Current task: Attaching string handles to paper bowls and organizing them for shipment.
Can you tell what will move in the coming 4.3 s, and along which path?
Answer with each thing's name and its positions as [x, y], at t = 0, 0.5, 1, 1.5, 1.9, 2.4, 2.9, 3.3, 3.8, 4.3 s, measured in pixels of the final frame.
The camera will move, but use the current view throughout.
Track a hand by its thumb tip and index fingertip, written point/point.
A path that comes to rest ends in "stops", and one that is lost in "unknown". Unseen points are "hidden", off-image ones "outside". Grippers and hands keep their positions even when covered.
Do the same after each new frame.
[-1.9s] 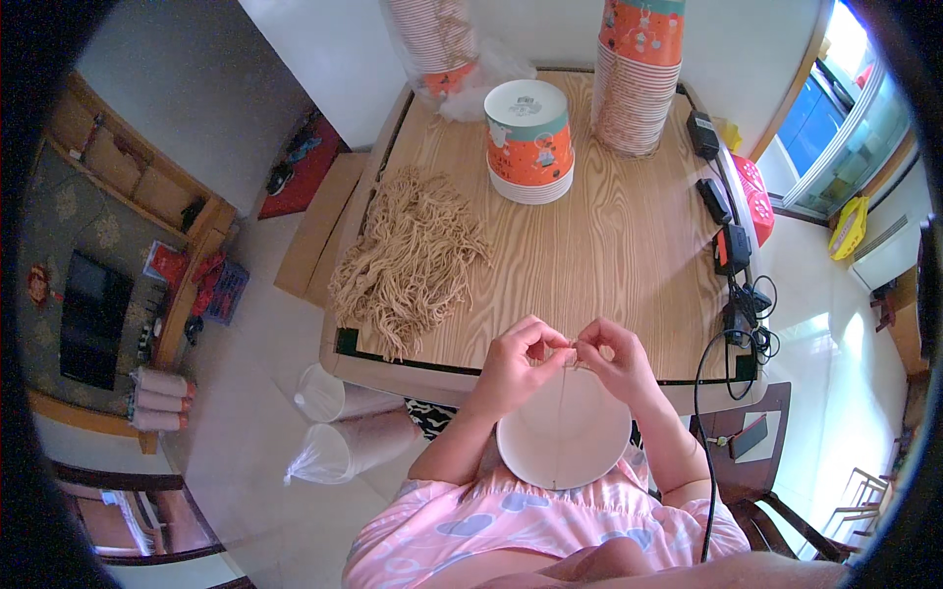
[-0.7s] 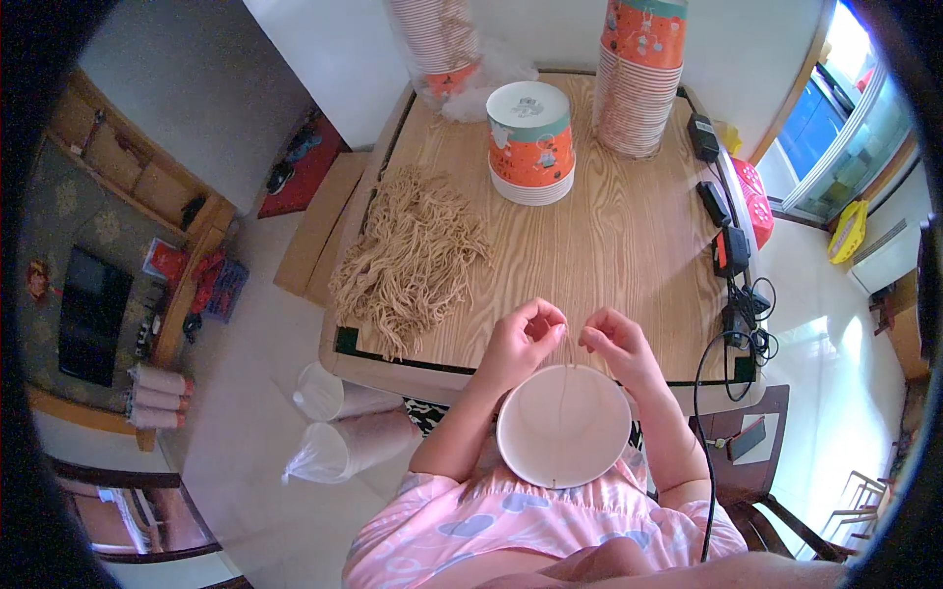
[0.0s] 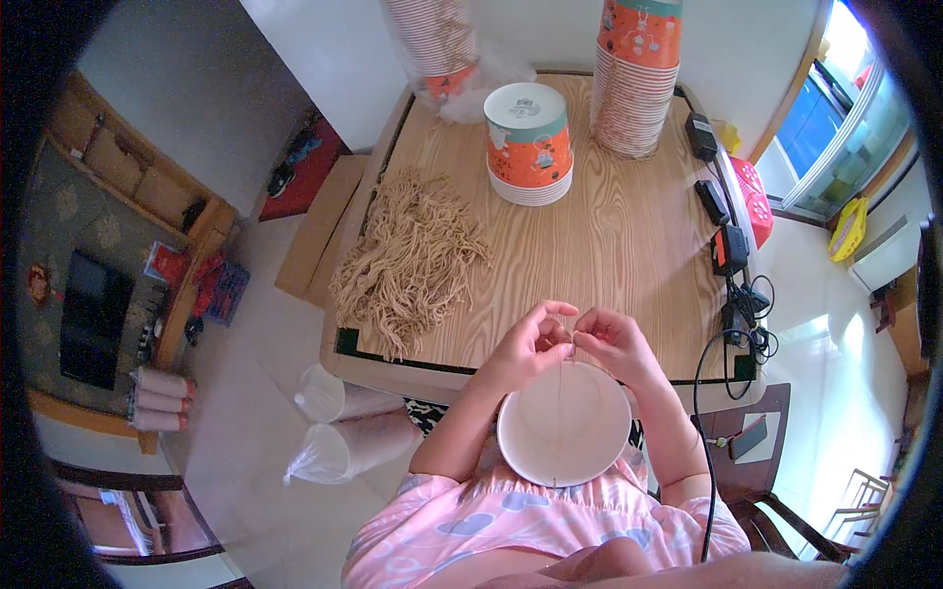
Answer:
tan string handle: [560, 386] [542, 379] [542, 376] [543, 373] [541, 377] [542, 379] [543, 381] [543, 380] [547, 419] [544, 412]
left hand: [572, 351]/[573, 317] [554, 330]/[566, 304] [586, 346]/[582, 350] [578, 322]/[577, 329] [577, 321]/[573, 332] [578, 329]/[573, 338] [579, 330]/[574, 339] [581, 332]/[574, 341] [560, 335]/[562, 354] [564, 351]/[570, 339]
right hand: [576, 338]/[577, 337] [590, 319]/[591, 321] [603, 291]/[615, 273] [613, 300]/[621, 270] [591, 316]/[592, 317] [606, 311]/[611, 330] [611, 310]/[614, 325] [615, 314]/[620, 319] [576, 330]/[573, 333] [577, 330]/[578, 329]

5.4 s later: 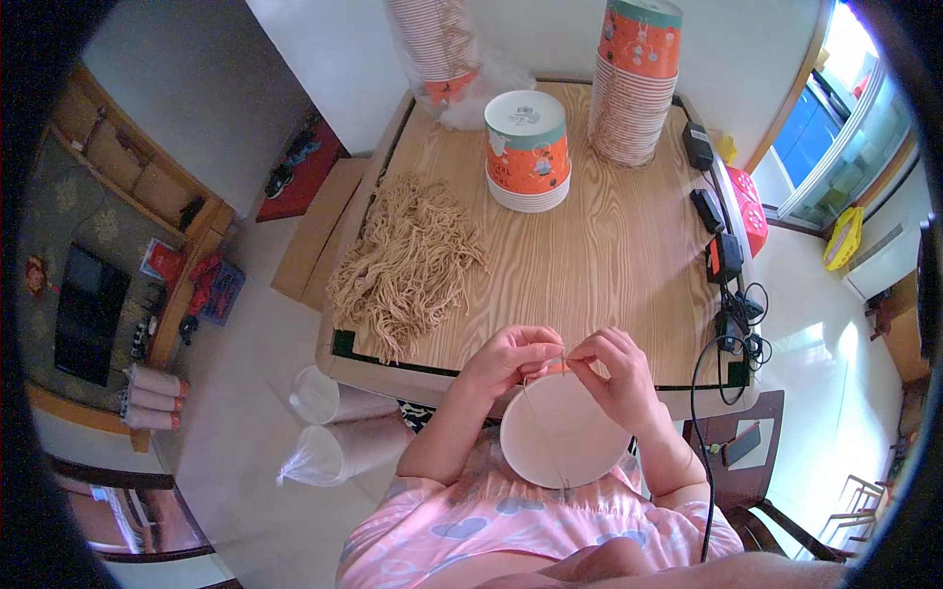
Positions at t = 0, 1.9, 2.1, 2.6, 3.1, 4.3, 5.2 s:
tan string handle: [528, 401] [521, 389] [525, 392] [531, 395] [552, 399] stops
left hand: [555, 348]/[559, 348] [548, 340]/[551, 340] [549, 341]/[552, 339] [547, 344]/[549, 341] [554, 350]/[554, 340] [549, 344]/[548, 332] [541, 342]/[542, 344]
right hand: [577, 365]/[582, 359] [561, 364]/[570, 345] [556, 361]/[566, 347] [558, 354]/[561, 348] [569, 355]/[577, 351] [559, 354]/[567, 346] [562, 352]/[566, 350]

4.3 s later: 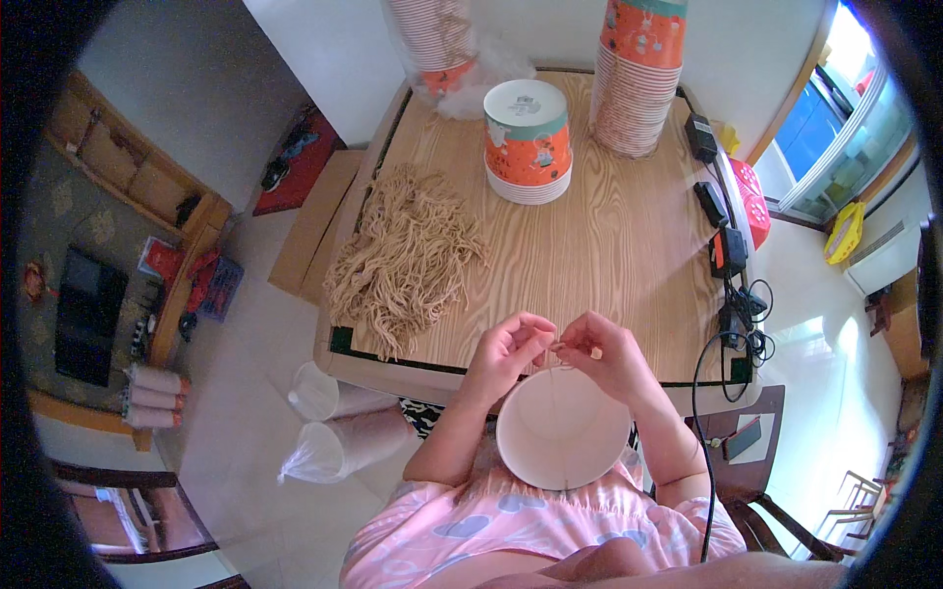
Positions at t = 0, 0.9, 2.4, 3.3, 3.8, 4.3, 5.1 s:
tan string handle: [554, 398] [555, 395] [560, 406] [555, 402] [561, 404] [565, 417] [561, 395]
left hand: [552, 341]/[550, 329] [544, 340]/[545, 341] [534, 320]/[539, 322] [550, 340]/[549, 346] [547, 350]/[551, 330] [572, 378]/[567, 373] [564, 339]/[557, 339]
right hand: [561, 351]/[570, 343] [565, 350]/[569, 347] [561, 346]/[557, 345] [567, 346]/[570, 348] [578, 368]/[584, 365] [584, 378]/[585, 370] [568, 344]/[568, 353]

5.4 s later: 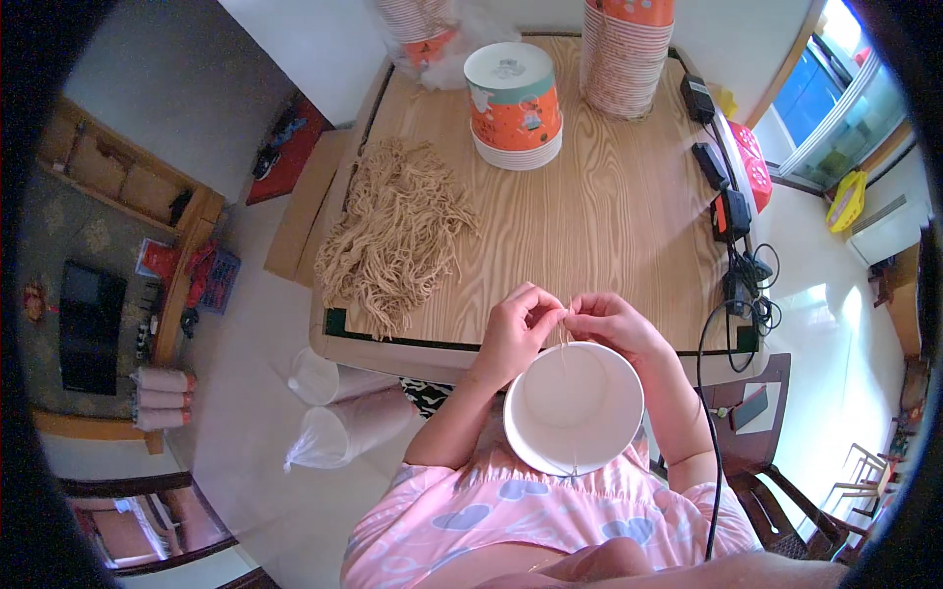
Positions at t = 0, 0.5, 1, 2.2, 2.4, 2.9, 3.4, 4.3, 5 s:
orange and teal paper bowl: [573, 406] [578, 410] [577, 393] [571, 373] stops
tan string handle: [563, 365] [551, 374] hidden [532, 350] [513, 374] [533, 415] [533, 413] [531, 412] [528, 408]
left hand: [559, 310]/[553, 312] [553, 328]/[550, 325] [573, 363]/[564, 360] [553, 360]/[556, 347] [558, 367]/[562, 358] [572, 352]/[572, 349] [571, 346]/[567, 346] [570, 336]/[565, 341] [568, 333]/[560, 337]
right hand: [570, 318]/[571, 321] [580, 352]/[578, 352] [580, 360]/[573, 341] [595, 378]/[588, 369] [594, 378]/[588, 371] [598, 377]/[590, 367] [595, 379]/[587, 362] stops

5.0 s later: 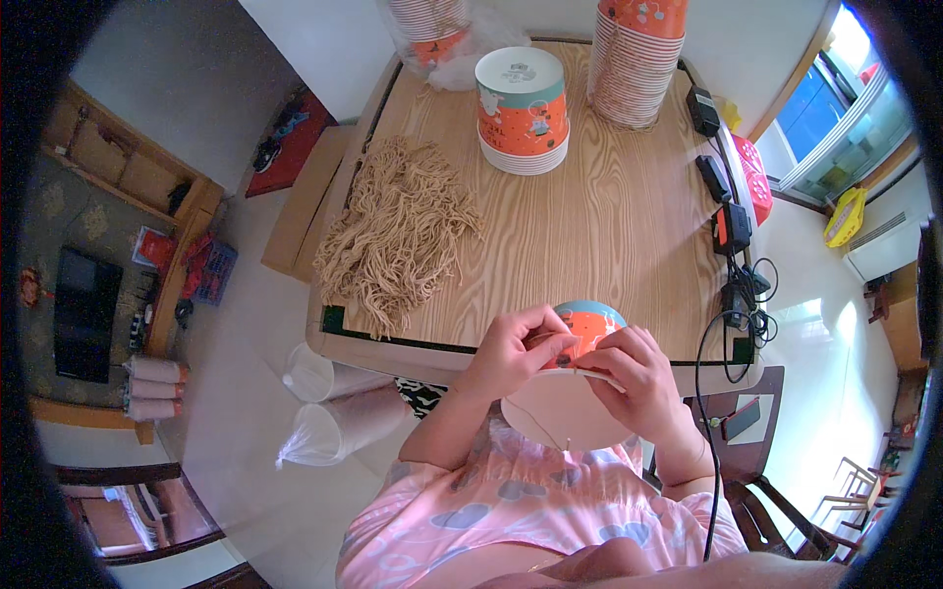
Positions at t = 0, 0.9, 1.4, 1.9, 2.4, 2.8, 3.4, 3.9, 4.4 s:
orange and teal paper bowl: [567, 380] [537, 368] [541, 326] [480, 298] [551, 308] [550, 292] [560, 301] [564, 296] [584, 266]
tan string handle: [528, 412] [578, 318] [554, 263] [477, 249] [564, 277] [538, 254] [610, 232] hidden hidden
left hand: [570, 339]/[562, 342] [567, 296]/[565, 326] [504, 252]/[513, 275] [474, 259]/[482, 271] [552, 292]/[547, 288] [519, 252]/[509, 220] [495, 284]/[493, 279] [515, 298]/[519, 285] [533, 297]/[524, 301]
right hand: [595, 379]/[589, 363] [584, 322]/[599, 310] [623, 319]/[626, 304] [607, 312]/[609, 297] [571, 271]/[565, 249] [564, 263]/[563, 258] [608, 204]/[609, 201] [625, 268]/[630, 264] [685, 246]/[690, 244]

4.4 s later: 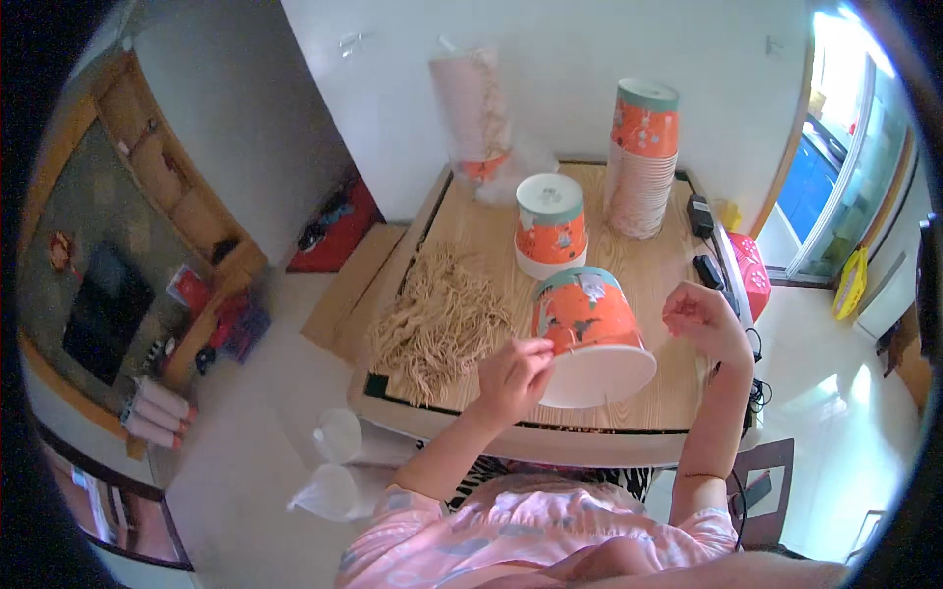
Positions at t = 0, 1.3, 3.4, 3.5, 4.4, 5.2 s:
orange and teal paper bowl: [591, 337] [600, 221] [650, 114] stops
left hand: [554, 360]/[548, 359] [570, 264]/[559, 260] [595, 301]/[592, 291] [595, 301]/[592, 291] [596, 302]/[594, 294] [515, 263]/[510, 263]
right hand: [666, 320]/[670, 318] [674, 251]/[670, 228] [691, 92]/[685, 87] [691, 93]/[685, 88] [688, 103]/[683, 100] [596, 244]/[595, 247]

